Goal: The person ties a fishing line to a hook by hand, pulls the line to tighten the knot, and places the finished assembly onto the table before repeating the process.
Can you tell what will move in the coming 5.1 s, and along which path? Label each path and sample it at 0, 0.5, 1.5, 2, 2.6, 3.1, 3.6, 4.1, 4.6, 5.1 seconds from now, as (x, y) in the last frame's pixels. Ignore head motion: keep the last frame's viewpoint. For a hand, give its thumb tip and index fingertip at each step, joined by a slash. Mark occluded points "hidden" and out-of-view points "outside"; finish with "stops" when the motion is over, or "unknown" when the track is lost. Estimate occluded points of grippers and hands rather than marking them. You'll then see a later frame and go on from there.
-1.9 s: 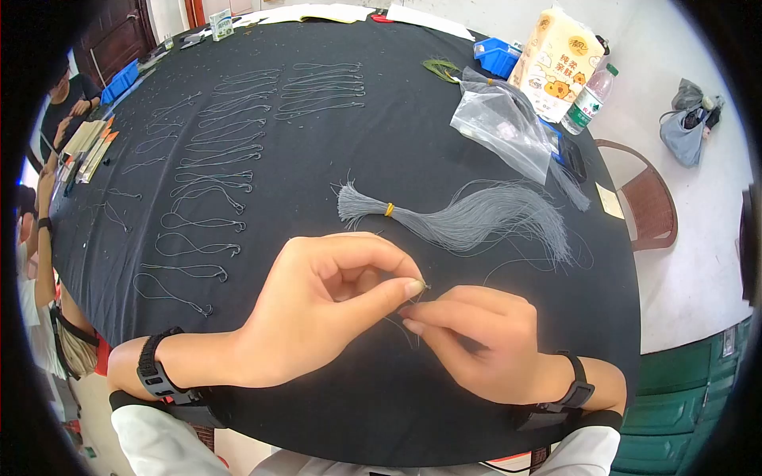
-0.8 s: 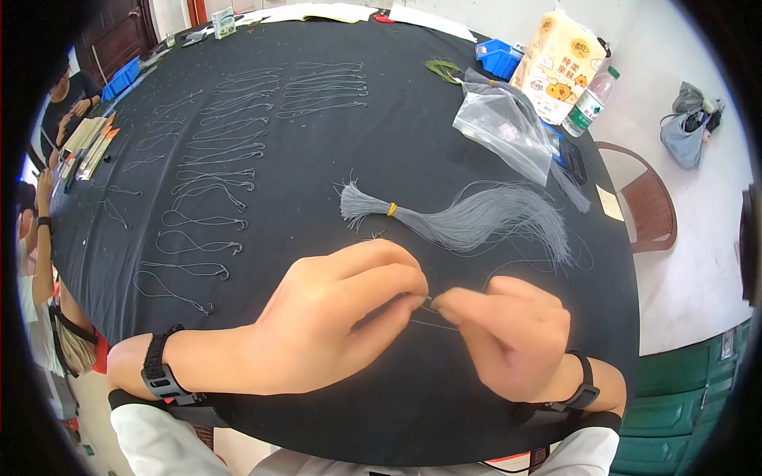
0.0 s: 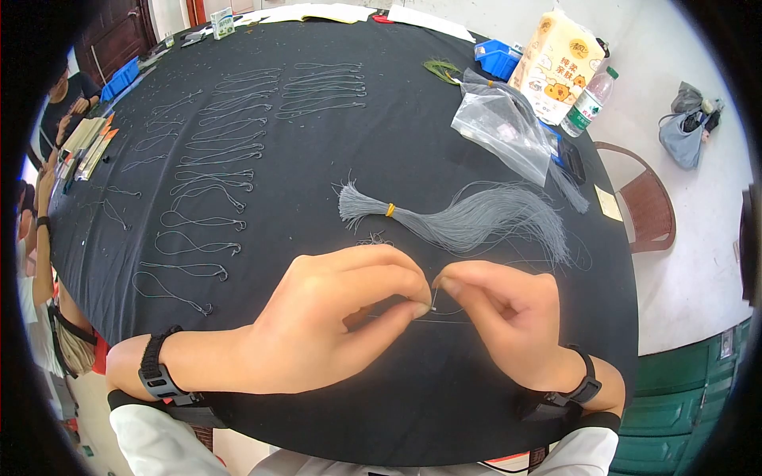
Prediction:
small metal fishing hook: (431, 308) (428, 300) (426, 293) (431, 309) (443, 324) (445, 325) (440, 319) (434, 299) (448, 335) (436, 311)
gray fishing line strand: (441, 317) (430, 337) (416, 346) (430, 341) (448, 317) (448, 315) (428, 339) (429, 319) (448, 318) (419, 350)
left hand: (404, 314)/(423, 300) (406, 301)/(415, 295) (398, 295)/(407, 286) (407, 310)/(421, 298) (414, 327)/(431, 317) (412, 322)/(430, 317) (410, 314)/(425, 304) (401, 299)/(417, 294) (409, 325)/(435, 327) (400, 311)/(411, 310)
right hand: (452, 285)/(441, 274) (424, 301)/(408, 297) (411, 329)/(388, 325) (449, 335)/(439, 327) (464, 298)/(455, 277) (456, 296)/(448, 274) (430, 325)/(403, 332) (422, 356)/(415, 339) (456, 304)/(447, 281) (421, 328)/(396, 329)

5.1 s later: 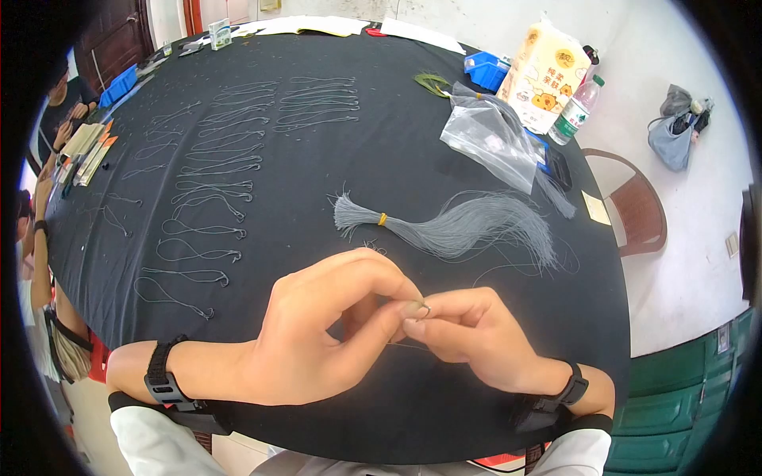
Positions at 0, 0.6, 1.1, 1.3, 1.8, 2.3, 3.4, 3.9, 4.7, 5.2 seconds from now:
small metal fishing hook: (425, 308) (424, 308) (429, 318) (425, 307) (426, 309) (429, 321) (416, 290) (424, 279) hidden hidden
gray fishing line strand: (411, 345) (430, 316) (429, 328) (409, 349) (423, 319) (435, 326) (419, 312) (425, 313) (423, 277) (413, 286)
left hand: (392, 308)/(403, 307) (395, 302)/(413, 299) (400, 314)/(417, 309) (396, 307)/(407, 301) (394, 305)/(413, 301) (398, 316)/(414, 311) (393, 289)/(401, 284) (401, 291)/(406, 256) (417, 305)/(427, 257) (400, 331)/(402, 315)
right hand: (413, 325)/(390, 327) (448, 317)/(445, 302) (425, 310)/(406, 304) (412, 325)/(389, 326) (439, 333)/(436, 318) (430, 302)/(413, 297) (426, 297)/(413, 293) (438, 282)/(425, 284) (445, 301)/(432, 296) (428, 323)/(425, 314)

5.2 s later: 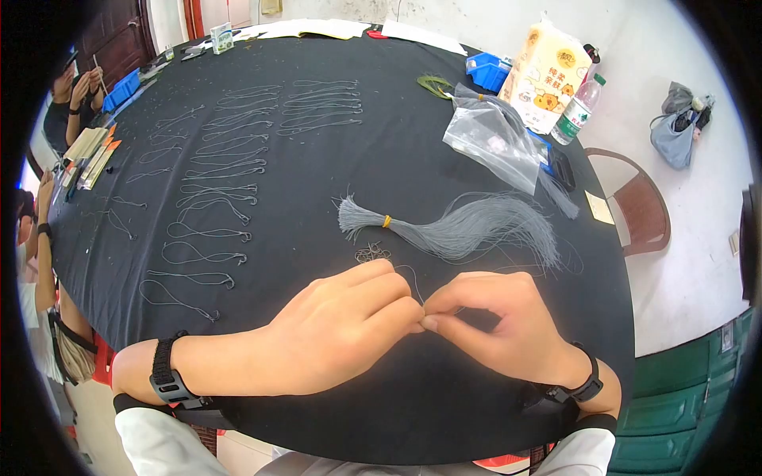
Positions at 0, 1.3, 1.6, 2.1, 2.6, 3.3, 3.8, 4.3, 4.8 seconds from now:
gray fishing line strand: (417, 288) (479, 272) (483, 275) (427, 313) (431, 328) (439, 333) (434, 331) (433, 317) (439, 329)
left hand: (405, 332)/(407, 317) (391, 291)/(391, 291) (395, 294)/(395, 294) (401, 293)/(403, 287) (406, 318)/(414, 307) (400, 315)/(412, 300) (388, 324)/(418, 306) (404, 322)/(408, 314) (404, 344)/(408, 337)
right hand: (432, 325)/(429, 315) (587, 242)/(590, 241) (593, 249)/(596, 250) (449, 330)/(453, 322) (436, 315)/(426, 318) (437, 316)/(425, 313) (439, 322)/(428, 321) (451, 315)/(456, 307) (454, 338)/(459, 330)

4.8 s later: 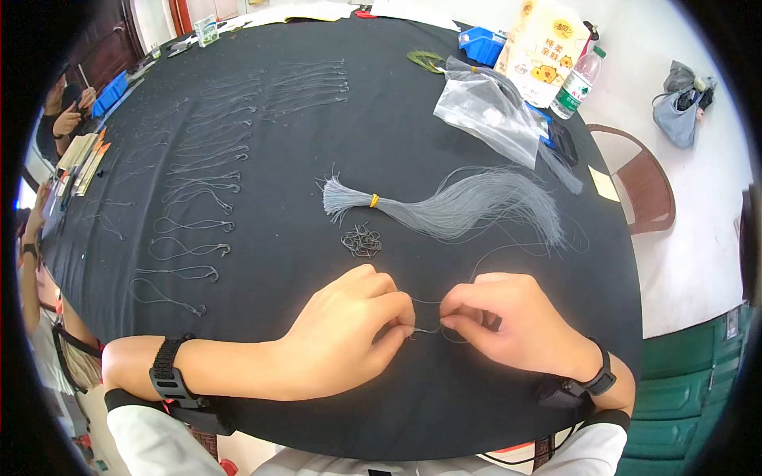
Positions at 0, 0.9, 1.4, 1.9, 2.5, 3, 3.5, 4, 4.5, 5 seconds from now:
small metal fishing hook: (417, 331) (420, 329) (421, 319) (415, 312) (453, 317) (368, 318) (272, 331) (106, 236) hidden hidden
gray fishing line strand: (433, 317) (432, 307) (442, 319) (474, 304) (498, 312) (394, 319) (197, 368) (60, 226) (87, 266) (92, 261)
left hand: (396, 333)/(399, 326) (414, 338)/(420, 327) (410, 330)/(410, 321) (412, 325)/(407, 321) (424, 323)/(432, 277) (403, 286)/(430, 242) (183, 248)/(220, 229) (63, 169)/(78, 158) (74, 222)/(82, 218) (87, 229)/(90, 237)
right hand: (449, 326)/(454, 317) (443, 336)/(448, 329) (463, 327)/(473, 317) (549, 286)/(538, 279) (517, 274)/(509, 261) (444, 260)/(434, 253) (277, 220)/(214, 152) (380, 226)/(357, 202) (413, 216)/(398, 195) (423, 215)/(407, 195)

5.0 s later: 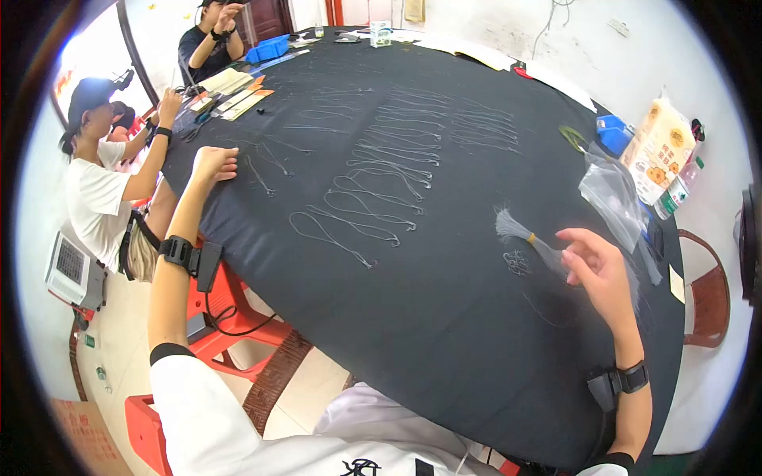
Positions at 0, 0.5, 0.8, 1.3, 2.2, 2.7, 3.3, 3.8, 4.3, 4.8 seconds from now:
gray fishing line strand: (256, 174) (266, 173) (272, 172) stops
small metal fishing hook: hidden hidden hidden (523, 272) (556, 281) (562, 275) (563, 278) (570, 283) stops
gray fishing line strand: (550, 322) (550, 322) (531, 319) (554, 291) (555, 285) (559, 277) (559, 280) (563, 285) (571, 279) (564, 284)
left hand: (237, 149)/(233, 157) (421, 198)/(416, 194) (518, 281)/(525, 267) (515, 268)/(518, 262) (549, 281)/(552, 273) (552, 278)/(562, 264) (550, 279)/(558, 273) (557, 283)/(567, 274) stops
right hand: (568, 256)/(561, 240) (565, 293)/(569, 284) (546, 326)/(550, 321) (564, 302)/(563, 302) (567, 287)/(569, 283) (568, 280)/(561, 276) (567, 284)/(560, 282) (573, 286)/(563, 283) (587, 281)/(580, 281) (574, 289)/(571, 287)

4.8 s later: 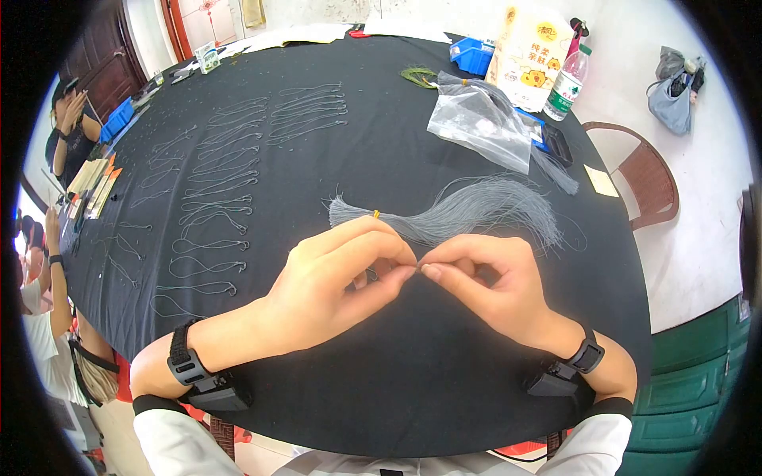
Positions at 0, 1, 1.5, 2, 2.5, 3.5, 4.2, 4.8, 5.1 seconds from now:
small metal fishing hook: (418, 268) (421, 281) (420, 281) (405, 254) (305, 142) (410, 276) (409, 275) (414, 285) (416, 285)
gray fishing line strand: (420, 267) (424, 279) (422, 278) (422, 257) (430, 164) (414, 265) (419, 271) (416, 285) (419, 286)
left hand: (395, 274)/(406, 260) (398, 285)/(413, 272) (401, 286)/(410, 271) (388, 259)/(393, 251) (295, 145)/(306, 150) (393, 276)/(400, 274) (399, 279)/(403, 282) (402, 290)/(404, 283) (405, 291)/(406, 286)
right hand: (431, 272)/(427, 269) (431, 279)/(421, 279) (431, 281)/(424, 281) (446, 272)/(442, 273) (572, 214)/(566, 215) (439, 284)/(431, 263) (449, 280)/(439, 257) (436, 285)/(428, 271) (430, 286)/(427, 270)

